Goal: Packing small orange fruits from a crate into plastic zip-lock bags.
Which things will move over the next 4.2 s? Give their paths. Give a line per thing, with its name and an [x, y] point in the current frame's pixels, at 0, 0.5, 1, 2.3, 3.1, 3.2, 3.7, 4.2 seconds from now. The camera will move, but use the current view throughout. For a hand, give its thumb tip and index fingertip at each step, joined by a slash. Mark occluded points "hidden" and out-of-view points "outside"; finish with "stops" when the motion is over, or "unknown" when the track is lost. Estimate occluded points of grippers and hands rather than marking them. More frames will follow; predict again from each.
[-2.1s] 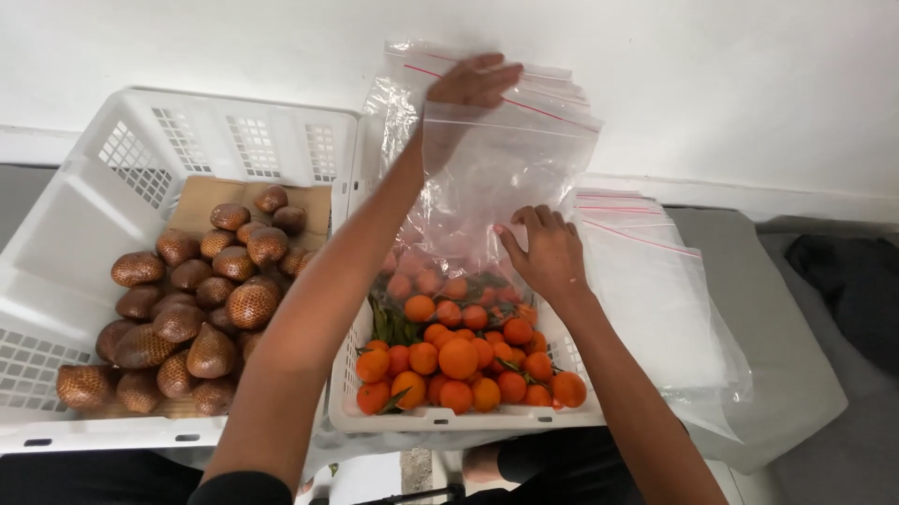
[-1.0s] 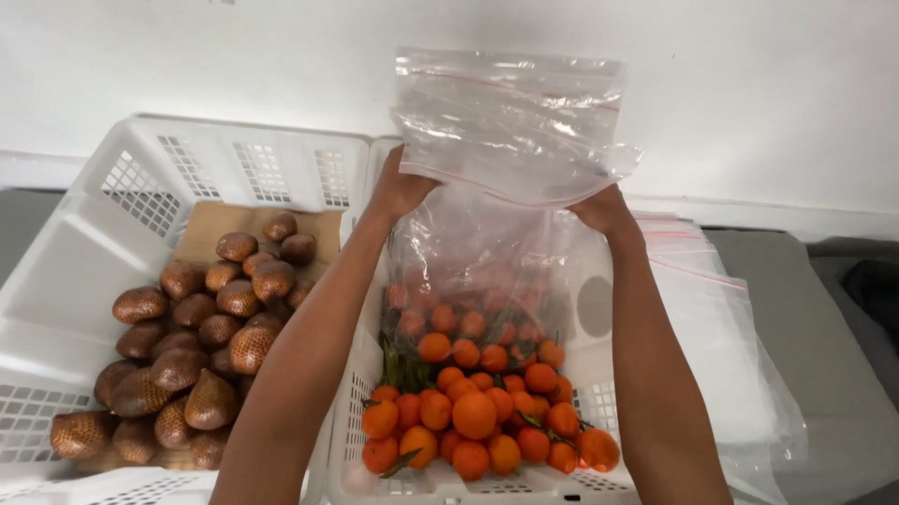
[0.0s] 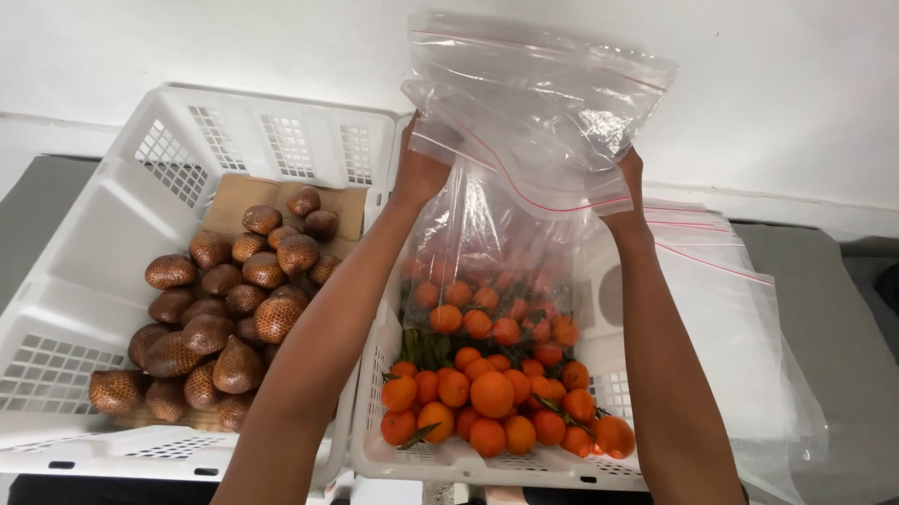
bunch of clear zip-lock bags with oranges: [513, 182] [524, 192] [538, 178] [543, 198] [527, 205] stops
left hand: [466, 142]/[455, 102] [477, 128]/[467, 105] [452, 7]/[443, 38] [537, 164]/[595, 100] [518, 316]/[512, 308] [517, 311]/[512, 305] [510, 307]/[506, 300] [510, 308]/[505, 303]
right hand: [555, 160]/[586, 134] [594, 151]/[619, 139] [656, 81]/[666, 88] [643, 251]/[652, 207] [646, 407]/[667, 360] [650, 408]/[672, 367] [658, 402]/[673, 383] [664, 391]/[672, 386]

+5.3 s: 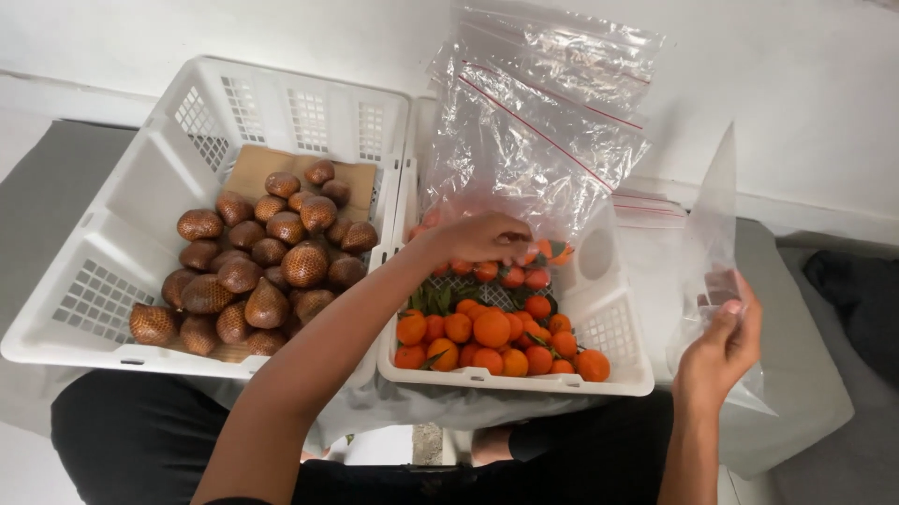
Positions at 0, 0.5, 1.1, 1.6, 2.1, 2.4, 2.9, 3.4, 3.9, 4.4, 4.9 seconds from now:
clear zip-lock bag with red stripe: [714, 267] [552, 264] [529, 255] [505, 266] [502, 263] [495, 261] [501, 259] [498, 258] [496, 256] [484, 255] [480, 253]
left hand: [527, 251]/[521, 257] [541, 253]/[554, 185] [483, 199]/[485, 186] [483, 236]/[478, 227] [488, 214]/[483, 216] [495, 199]/[507, 178] [503, 217]/[503, 200] [497, 214]/[502, 198] [496, 215]/[496, 198] [500, 212]/[500, 185] [498, 215]/[496, 193]
right hand: [737, 302]/[732, 275] [493, 298]/[471, 281] [464, 232]/[463, 211] [525, 191]/[533, 197] [519, 208]/[521, 207] [495, 223]/[493, 227] [512, 219]/[514, 201] [496, 212]/[516, 184] [497, 211]/[501, 207] [514, 213]/[520, 189] [499, 214]/[518, 200]

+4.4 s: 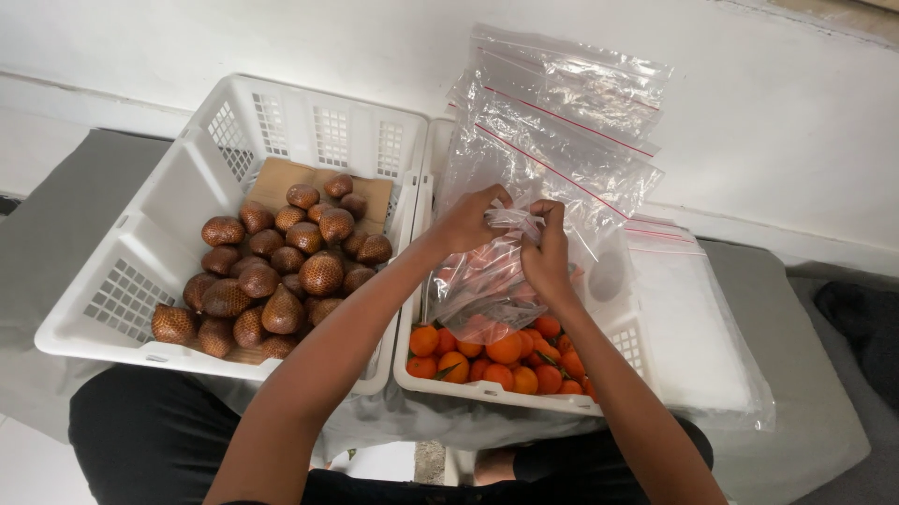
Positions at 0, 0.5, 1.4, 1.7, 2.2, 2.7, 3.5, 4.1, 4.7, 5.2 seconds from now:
clear zip-lock bag with red stripe: [494, 274] [491, 272] [498, 262] [487, 270] [489, 274] [507, 260] [513, 254] stops
left hand: [510, 233]/[510, 208] [508, 236]/[507, 215] [494, 231]/[509, 209] [490, 225]/[516, 205] [509, 231]/[527, 218] [480, 208]/[502, 187] [470, 217]/[482, 206] [463, 214]/[475, 189] [454, 225]/[467, 210] [476, 238]/[470, 215]
right hand: [524, 235]/[531, 212] [509, 235]/[528, 223] [539, 229]/[545, 232] [519, 239]/[544, 184] [526, 239]/[522, 191] [538, 233]/[541, 199] [563, 242]/[561, 219] [565, 237]/[569, 217] [554, 245]/[561, 230] [543, 247]/[552, 232]

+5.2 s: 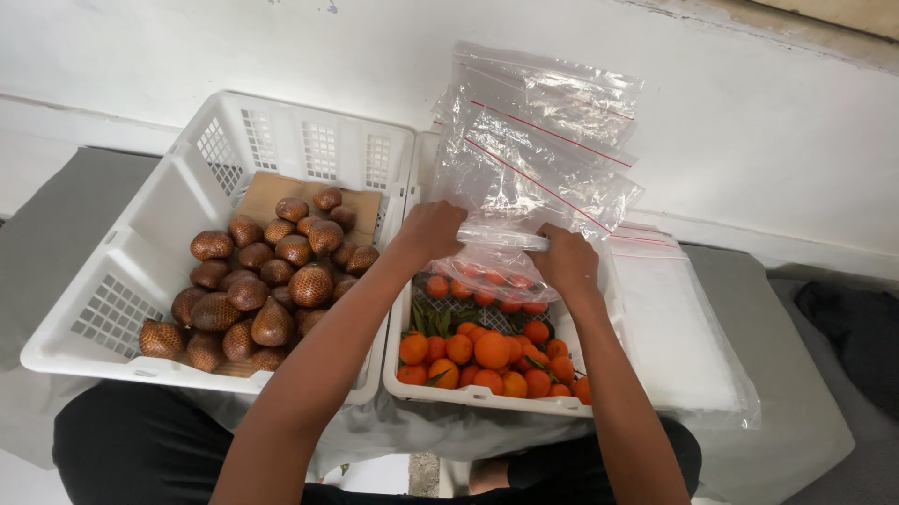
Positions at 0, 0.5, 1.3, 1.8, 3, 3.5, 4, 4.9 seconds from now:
clear zip-lock bag with red stripe: [497, 258] [502, 258] [501, 270] [519, 244] [509, 254] [500, 261] [496, 283] [501, 290]
left hand: [463, 246]/[457, 225] [443, 240]/[454, 216] [486, 261]/[495, 233] [496, 226]/[492, 216] [462, 234]/[474, 214] [438, 246]/[444, 237] [449, 277]/[447, 255] [471, 281]/[475, 262]
right hand: [528, 254]/[536, 239] [554, 260]/[549, 244] [543, 258]/[540, 243] [540, 216]/[577, 209] [559, 244]/[546, 224] [552, 258]/[549, 242] [524, 283]/[538, 281] [464, 359]/[488, 325]

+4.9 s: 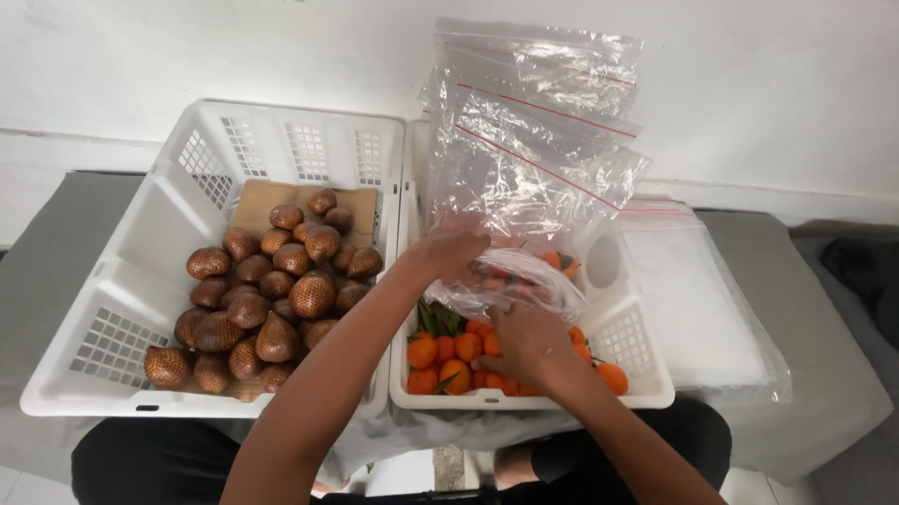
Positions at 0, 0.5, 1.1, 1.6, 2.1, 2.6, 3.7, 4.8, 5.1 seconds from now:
larger orange tangerine: [494, 342] [506, 333] [536, 308] [501, 280] [514, 299] [521, 308] [526, 310] hidden hidden
small orange tangerine: hidden hidden hidden hidden hidden hidden [510, 280] [498, 295] [495, 301]
left hand: [476, 274]/[479, 254] [476, 264]/[472, 245] [475, 267]/[471, 254] [479, 270]/[489, 254] [478, 275]/[483, 257] [468, 295]/[482, 259] [471, 284]/[486, 255] stops
right hand: [474, 360]/[496, 322] [507, 339]/[519, 322] [523, 322]/[521, 286] [501, 292]/[483, 272] [510, 313]/[500, 298] [518, 314]/[523, 306] [495, 305]/[492, 269] [499, 308]/[491, 293] [501, 314]/[492, 293]

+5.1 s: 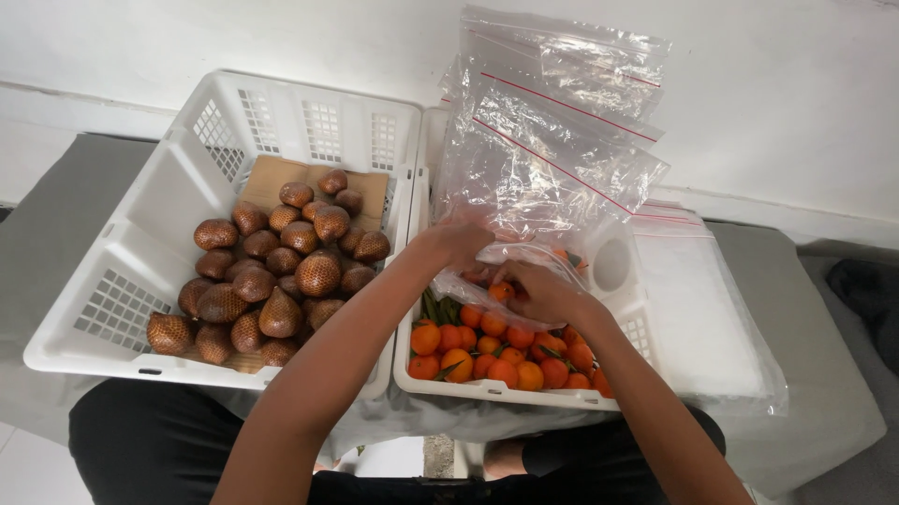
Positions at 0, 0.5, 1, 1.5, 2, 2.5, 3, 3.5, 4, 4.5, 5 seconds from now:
small orange tangerine: hidden hidden [488, 321] [488, 312] [491, 276] [480, 295] stops
left hand: [483, 273]/[491, 245] [482, 267]/[492, 243] [476, 266]/[488, 244] [483, 268]/[491, 245] [474, 298]/[491, 259] [462, 300]/[485, 252] [457, 294]/[481, 248] [460, 301]/[486, 250] [461, 298]/[487, 248] [463, 291]/[491, 241] [457, 286]/[473, 248]
right hand: [506, 305]/[498, 284] [509, 299]/[502, 284] [489, 344]/[471, 318] [490, 331]/[494, 301] [487, 293]/[494, 261] [481, 308]/[470, 280] [475, 302]/[471, 280] [481, 301]/[475, 280] [510, 296]/[508, 282] [589, 259]/[599, 259] [570, 321]/[571, 314]

